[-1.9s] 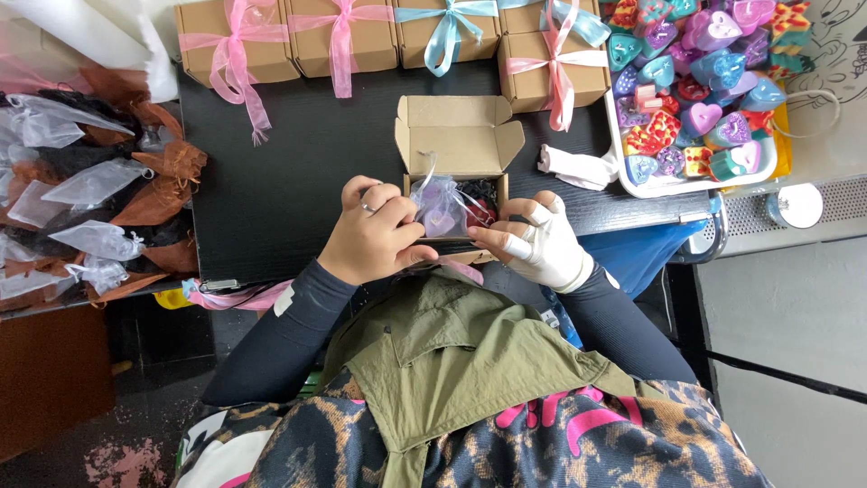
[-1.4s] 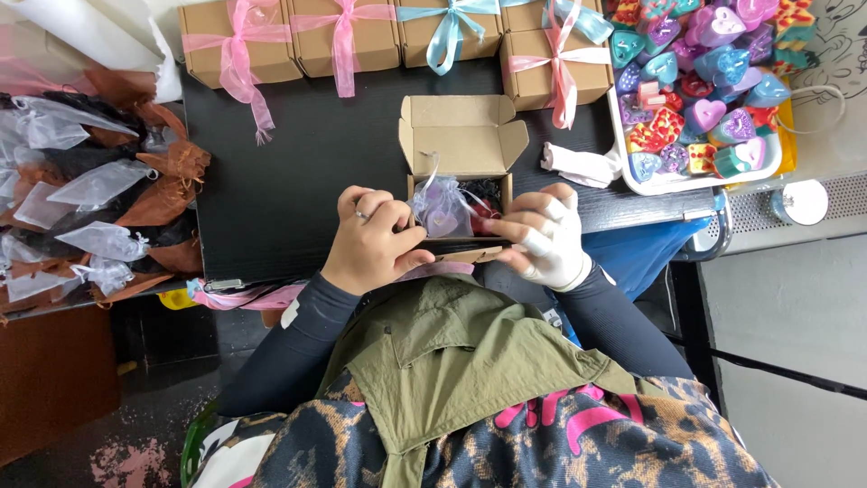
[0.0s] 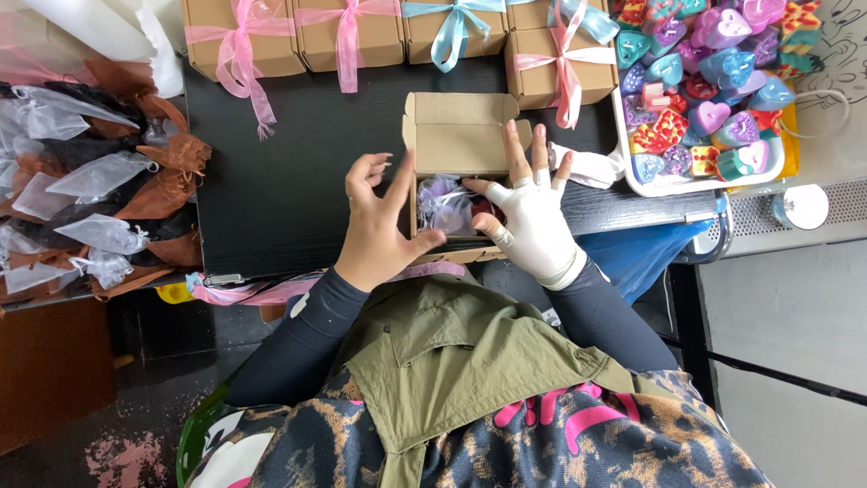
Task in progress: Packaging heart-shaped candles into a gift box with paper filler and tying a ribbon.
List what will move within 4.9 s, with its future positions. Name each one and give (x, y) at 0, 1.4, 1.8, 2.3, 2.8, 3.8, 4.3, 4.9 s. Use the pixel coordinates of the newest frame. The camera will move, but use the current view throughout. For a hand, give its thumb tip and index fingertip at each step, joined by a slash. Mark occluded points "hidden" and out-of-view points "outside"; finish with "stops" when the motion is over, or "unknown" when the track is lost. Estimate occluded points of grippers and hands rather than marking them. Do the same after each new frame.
brown cardboard gift box: (461, 201) (458, 210) (463, 216) (469, 233) (466, 238) (456, 248) (452, 238) (432, 172)
left hand: (447, 229)/(419, 159) (438, 243)/(393, 165) (445, 247)/(401, 174) (446, 259)/(420, 202) (449, 264)/(422, 227) (438, 270)/(393, 191) (430, 258)/(414, 246) (368, 234)/(358, 223)
right hand: (465, 223)/(469, 184) (487, 270)/(517, 181) (488, 278)/(518, 200) (501, 282)/(524, 194) (506, 257)/(508, 205) (478, 259)/(536, 158) (483, 264)/(483, 237) (441, 248)/(441, 196)

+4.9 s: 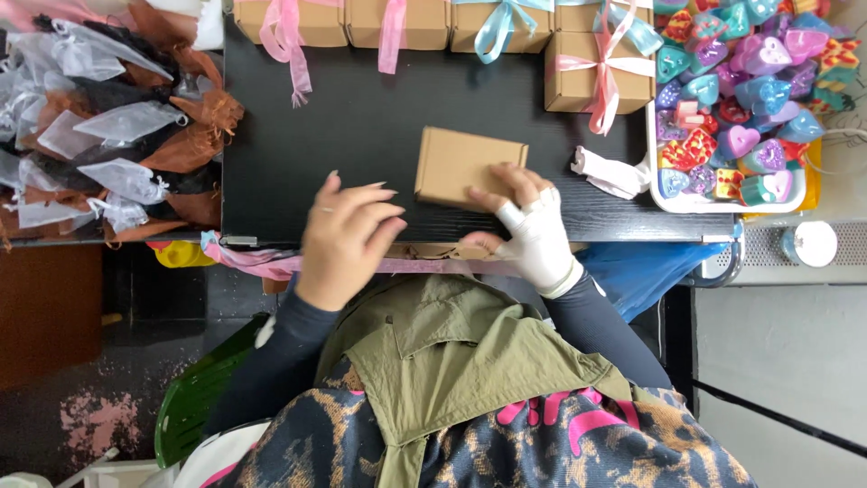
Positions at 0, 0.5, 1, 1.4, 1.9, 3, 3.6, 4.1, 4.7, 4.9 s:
light blue satin ribbon: hidden (214, 246) (214, 244) (208, 248) (250, 280) (512, 240) (469, 272) (436, 257) (408, 277) (330, 237)
left hand: (400, 222)/(392, 210) (202, 253)/(203, 234) (203, 241)/(201, 237) (196, 257)/(187, 261) (358, 303)/(358, 292) (377, 242)/(386, 234) (427, 262)/(448, 253) (446, 267)/(457, 213) (383, 277)/(393, 275) (396, 254)/(421, 250)
right hand: (466, 245)/(475, 194) (475, 212)/(484, 182) (474, 214)/(483, 182) (477, 214)/(486, 183) (477, 229)/(484, 196) (709, 242)/(692, 208) (557, 302)/(542, 221) (509, 265)/(488, 233) (500, 214)/(513, 140) (492, 214)/(523, 126)

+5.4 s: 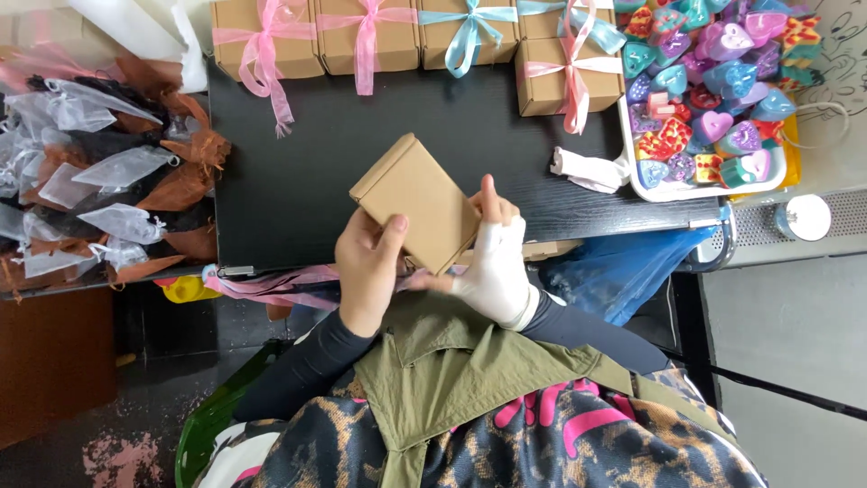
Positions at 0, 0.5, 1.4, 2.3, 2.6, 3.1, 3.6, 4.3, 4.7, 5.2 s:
brown cardboard gift box: (416, 205) (436, 264) (423, 222) (424, 225) (421, 226) (426, 225) (426, 227) (430, 218) (433, 214) (446, 215)
light blue satin ribbon: hidden hidden (499, 214) (477, 193) (487, 207) (515, 202) (532, 198) (498, 228) (466, 204) (459, 228)
left hand: (400, 217)/(401, 200) (408, 244)/(423, 195) (407, 206)/(357, 156) (476, 223)/(505, 160) (455, 286)/(441, 152) (448, 284)/(485, 207) (446, 286)/(483, 211) (474, 277)/(477, 202) (480, 226)/(488, 199) (474, 212)/(453, 149)
right hand: (419, 281)/(495, 178) (479, 246)/(443, 225) (521, 217)/(535, 223) (459, 228)/(446, 226) (519, 189)/(500, 182) (568, 171)/(555, 175) (612, 168)/(607, 189) (575, 259)/(584, 277) (394, 337)/(413, 320) (457, 191)/(466, 160)

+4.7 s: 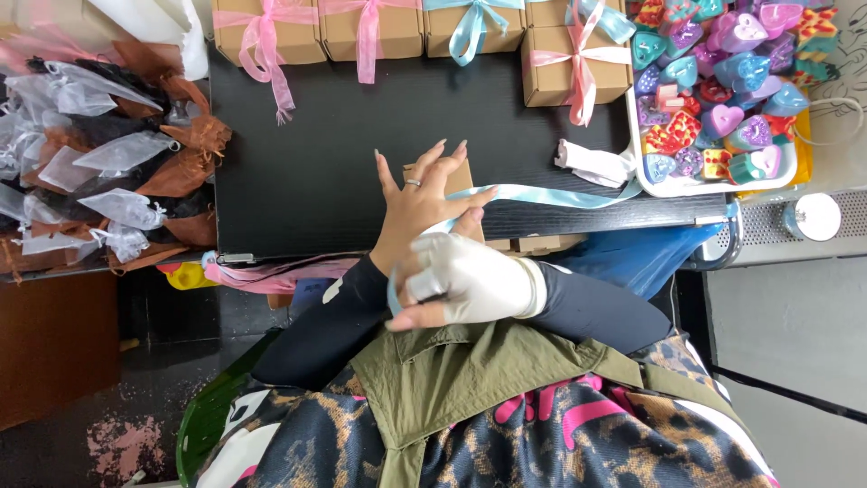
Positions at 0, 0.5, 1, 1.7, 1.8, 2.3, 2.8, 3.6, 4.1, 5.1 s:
brown cardboard gift box: (440, 210) (453, 212) (452, 214) (479, 223) (480, 224) (478, 226) (500, 238) (545, 206) (552, 178) (467, 224)
light blue satin ribbon: (474, 201) (466, 224) (460, 217) (476, 220) (478, 221) (474, 227) (496, 240) (510, 207) (530, 262) (466, 226)
left hand: (487, 222)/(495, 196) (481, 208)/(462, 144) (479, 209)/(453, 136) (462, 213)/(460, 177) (461, 213)/(460, 179) (456, 211)/(461, 176) (446, 213)/(450, 181) (467, 274)/(467, 276) (475, 280)/(500, 268) (448, 217)/(419, 171)
right hand: (400, 333)/(419, 316) (465, 187)/(474, 156) (482, 185)/(482, 154) (509, 210)/(525, 203) (503, 237)/(527, 225) (509, 246)/(524, 256) (541, 246)/(541, 269) (570, 224)/(535, 219) (584, 206)/(545, 203) (506, 233)/(526, 244)

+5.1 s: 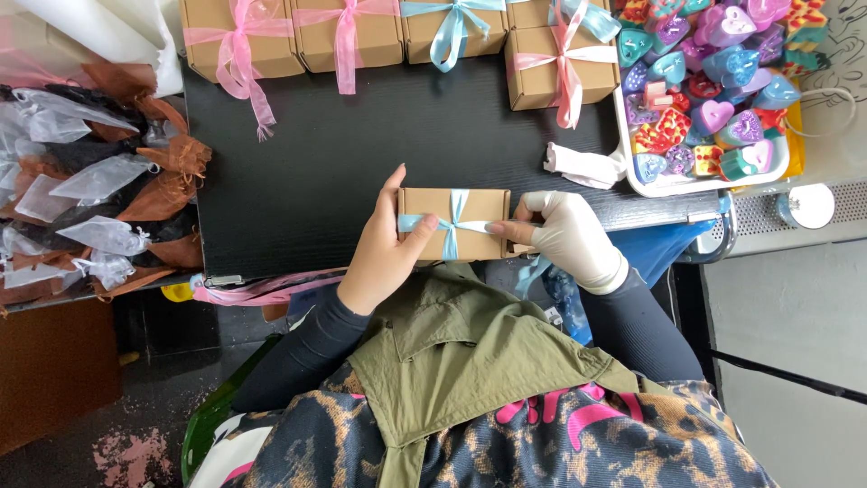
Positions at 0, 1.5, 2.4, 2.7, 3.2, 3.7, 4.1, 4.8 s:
light blue satin ribbon: (452, 225) (456, 217) (451, 212) (449, 210) (456, 203) (459, 210) (453, 199) (454, 200)
left hand: (433, 218)/(404, 172) (429, 243)/(431, 232) (459, 228)/(438, 215) (461, 221)/(436, 207) (460, 218)/(444, 217) (462, 234)/(448, 222) (464, 220)/(450, 215) (456, 209)/(445, 205)
right hand: (493, 231)/(514, 240) (502, 183)/(490, 215) (500, 180)/(490, 213) (506, 209)/(515, 238) (523, 131)/(524, 135) (471, 241)/(474, 224) (463, 232)/(468, 214) (486, 252)/(492, 245)

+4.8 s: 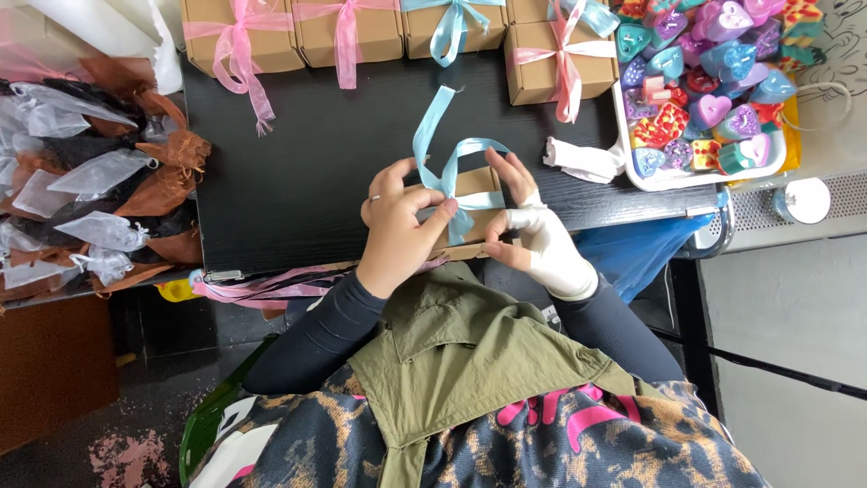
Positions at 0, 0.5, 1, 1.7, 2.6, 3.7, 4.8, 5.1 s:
brown cardboard gift box: (457, 213) (456, 216) (457, 213) (423, 181) (434, 197) stops
light blue satin ribbon: (454, 199) (457, 205) (467, 225) (427, 184) (434, 200) stops
left hand: (456, 208)/(445, 205) (461, 215)/(451, 214) (457, 210)/(447, 211) (426, 191)/(424, 154) (381, 210)/(368, 225) (415, 245)/(404, 246) (383, 225)/(389, 235) (421, 219)/(435, 189)
right hand: (487, 251)/(493, 245) (469, 259)/(480, 241) (626, 300)/(580, 305) (479, 232)/(485, 228) (474, 194)/(471, 172) (474, 218)/(437, 197) (475, 217)/(437, 197) (477, 223)/(443, 201)

